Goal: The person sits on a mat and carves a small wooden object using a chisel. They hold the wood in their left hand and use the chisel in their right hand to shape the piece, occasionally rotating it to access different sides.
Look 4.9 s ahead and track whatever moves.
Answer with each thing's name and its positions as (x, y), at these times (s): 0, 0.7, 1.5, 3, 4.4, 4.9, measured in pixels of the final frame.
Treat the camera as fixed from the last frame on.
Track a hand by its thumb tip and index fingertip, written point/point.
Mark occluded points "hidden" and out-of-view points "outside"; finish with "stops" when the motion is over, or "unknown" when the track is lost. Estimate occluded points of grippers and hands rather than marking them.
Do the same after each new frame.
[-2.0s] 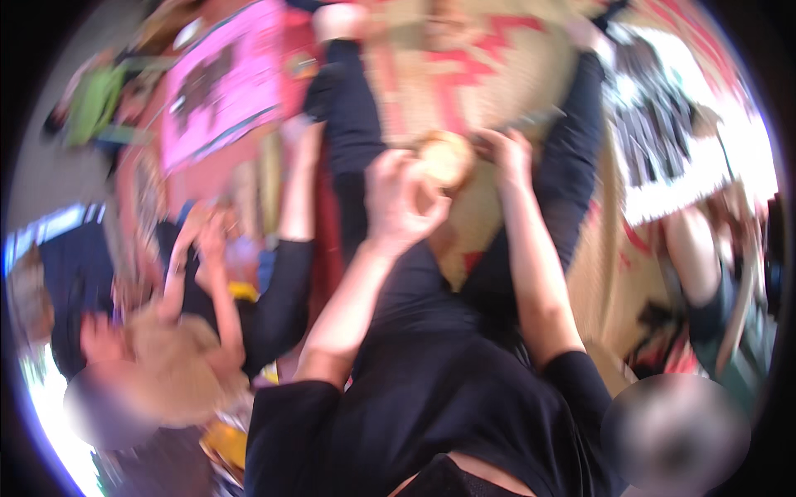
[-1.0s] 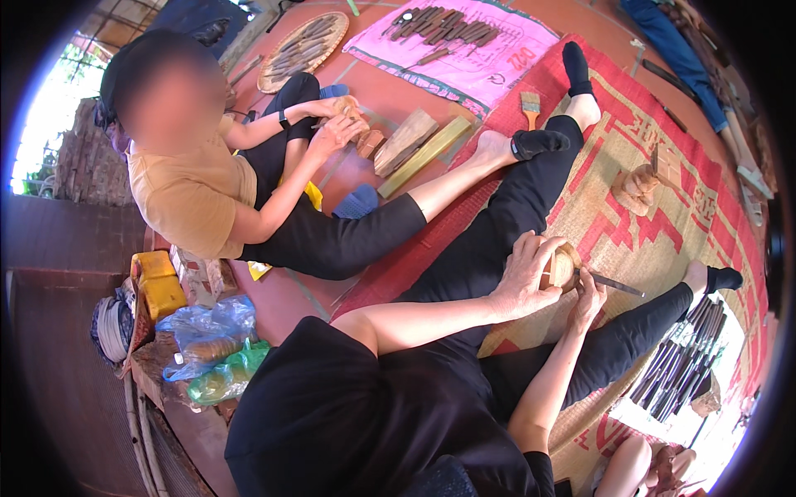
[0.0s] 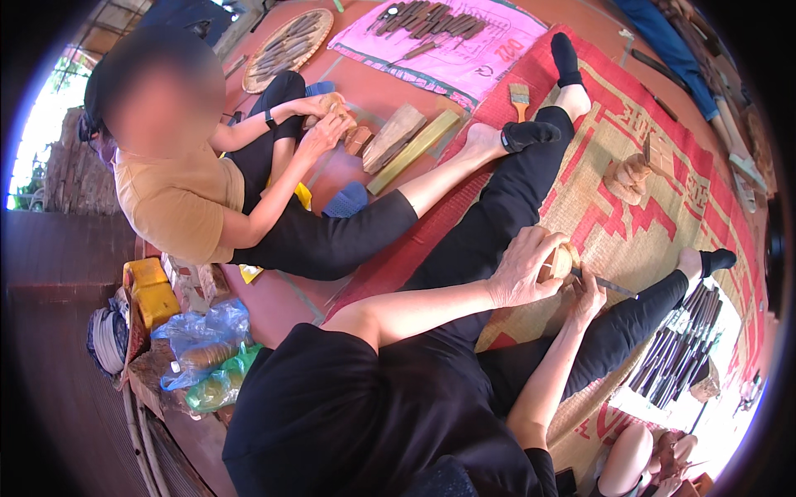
flat steel chisel: (607, 283) (608, 291) (604, 276) (601, 263) (611, 244) (596, 235)
right hand: (588, 270)/(588, 266) (592, 272)/(591, 273) (585, 264)/(585, 264) (580, 258)/(580, 254) (588, 242)/(585, 241) (576, 240)/(573, 240)

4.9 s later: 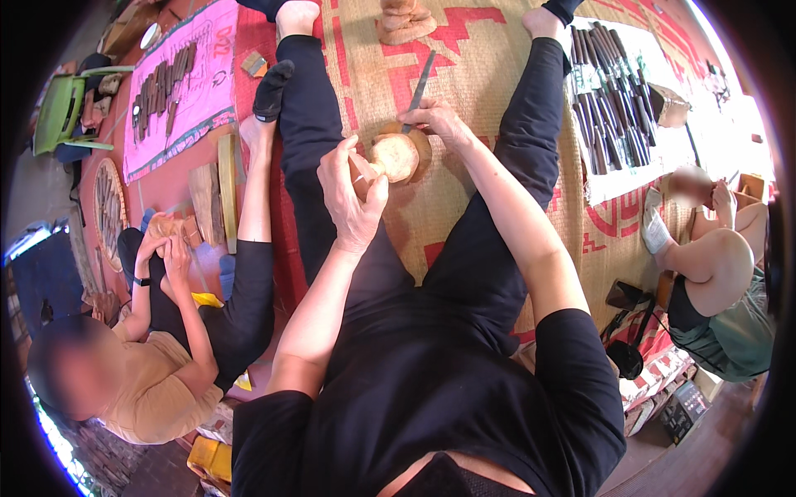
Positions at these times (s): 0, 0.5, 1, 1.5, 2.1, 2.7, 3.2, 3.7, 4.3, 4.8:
flat steel chisel: (419, 91) (425, 92) (439, 85) (413, 88) (429, 81) (401, 83) (427, 77) (420, 84) (458, 79) (447, 107)
left hand: (386, 174)/(354, 141) (385, 171)/(358, 138) (387, 172)/(358, 137) (386, 173)/(355, 138) (389, 166)/(360, 134) (371, 167)/(346, 132) stops
right hand: (405, 114)/(405, 116) (409, 114)/(408, 116) (416, 107)/(416, 109) (404, 113)/(401, 113) (408, 109)/(406, 110) (385, 116)/(393, 118) (404, 108)/(408, 110) (402, 112)/(407, 117) (424, 106)/(428, 104) (424, 119)/(426, 116)

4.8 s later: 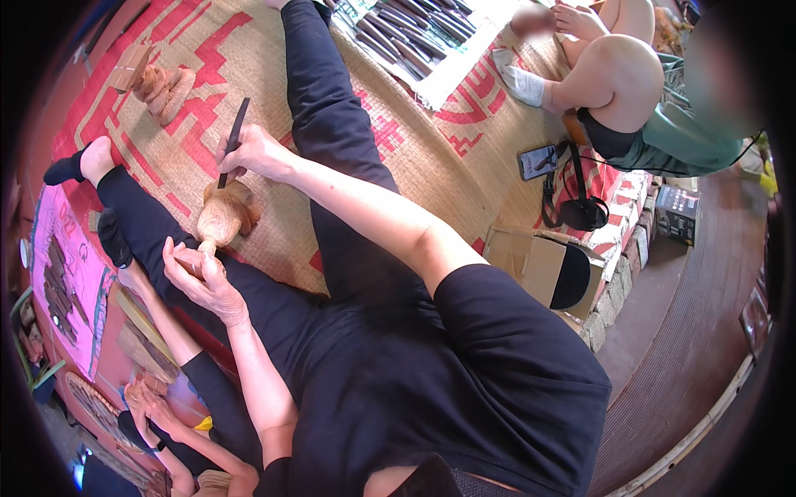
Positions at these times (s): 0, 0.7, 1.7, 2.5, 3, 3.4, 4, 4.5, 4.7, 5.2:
light wooden figurine carving: (220, 221) (219, 219) (220, 219) (219, 220) (217, 225) (201, 223) (216, 217) stops
flat steel chisel: (233, 140) (231, 138) (228, 136) (230, 122) (227, 120) (238, 104) (232, 109) (253, 111) (309, 112) (501, 148)
left hand: (203, 254)/(169, 239) (201, 256)/(168, 241) (201, 255)/(169, 241) (200, 254)/(167, 241) (188, 256)/(156, 247) (165, 251)/(140, 240) (178, 237)/(156, 227) (190, 257)/(161, 245) (195, 257)/(169, 244) (190, 244)/(164, 229)
right hand: (222, 167)/(223, 163) (218, 170)/(222, 164) (219, 168)/(221, 162) (218, 158)/(219, 154) (214, 152)/(219, 149) (219, 135)/(224, 135) (213, 137)/(220, 133) (236, 135)/(237, 130) (312, 101)/(316, 98) (512, 144)/(505, 141)

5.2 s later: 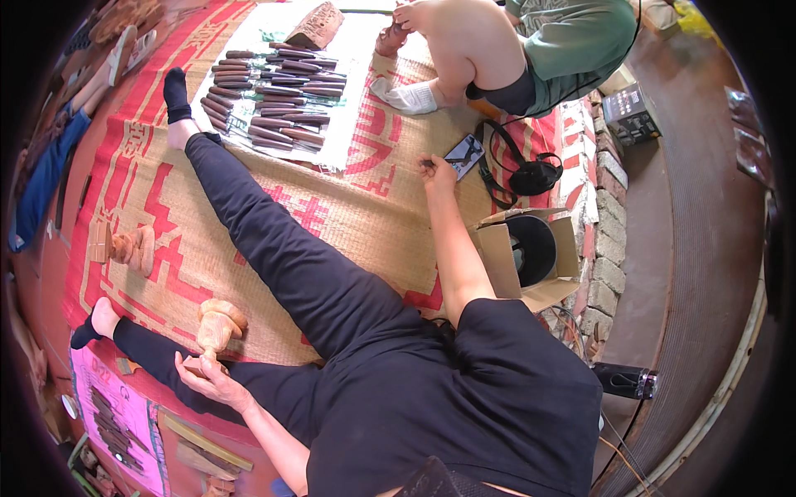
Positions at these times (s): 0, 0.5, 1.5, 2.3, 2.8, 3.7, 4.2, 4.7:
flat steel chisel: (427, 164) (432, 163) (220, 231) (214, 258) (213, 263) (213, 267) (215, 261) (210, 267)
right hand: (434, 156)/(427, 156) (438, 155)/(431, 155) (218, 268)/(219, 260) (219, 293)/(218, 284) (219, 300)/(216, 293) (220, 303)/(222, 294) (217, 295)/(217, 290) (212, 301)/(210, 294)

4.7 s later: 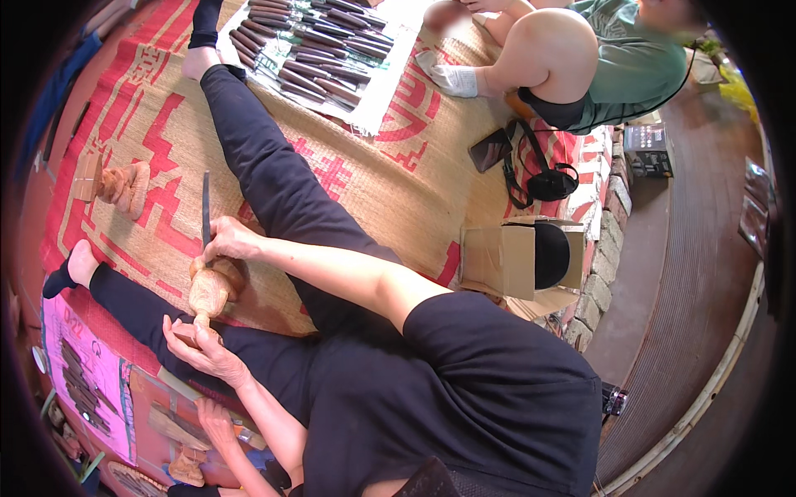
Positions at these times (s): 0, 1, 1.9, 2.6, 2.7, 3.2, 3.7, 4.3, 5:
flat steel chisel: (206, 217) (210, 209) (211, 196) (206, 208) (208, 210) (221, 181) (205, 211) (205, 192) (201, 193)
left hand: (192, 327)/(166, 318) (196, 321)/(166, 312) (198, 321)/(168, 313) (202, 313)/(172, 310) (204, 309)/(171, 306) (231, 303)/(194, 298) (249, 309)/(215, 304) (257, 313)/(224, 306) (262, 315)/(233, 305)
right hand: (205, 256)/(202, 248) (207, 249)/(209, 243) (206, 235)/(208, 231) (204, 252)/(204, 247) (204, 245)/(203, 240) (209, 221)/(213, 217) (210, 246)/(206, 240) (206, 229)/(205, 226) (205, 231)/(203, 226)

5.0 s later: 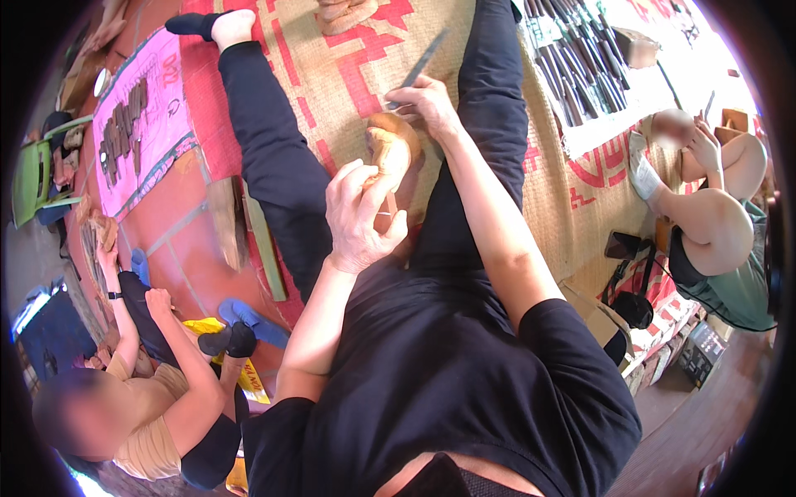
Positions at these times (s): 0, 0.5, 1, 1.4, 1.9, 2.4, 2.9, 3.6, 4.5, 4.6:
light wooden figurine carving: (389, 154) (404, 161) (395, 161) (385, 158) (382, 160) (370, 154) (381, 152) stops
flat steel chisel: (417, 68) (420, 74) (388, 76) (399, 67) (377, 70) (402, 78) (412, 65) (413, 75) (424, 70) (404, 71)
left hand: (398, 207)/(390, 176) (395, 207)/(386, 172) (381, 188)/(370, 175) (362, 178)/(351, 169) (358, 180)/(349, 169) (358, 169)/(348, 160) (360, 171)/(351, 161) (359, 155)/(349, 146) (375, 164)/(362, 157) (370, 165)/(357, 155)
right hand: (392, 98)/(391, 93) (388, 104)/(392, 104) (374, 110)/(376, 105) (371, 101)/(376, 102) (372, 105)/(375, 104) (383, 107)/(382, 103) (385, 95)/(390, 99) (393, 102)/(394, 101) (396, 92)/(398, 93) (387, 103)/(389, 99)

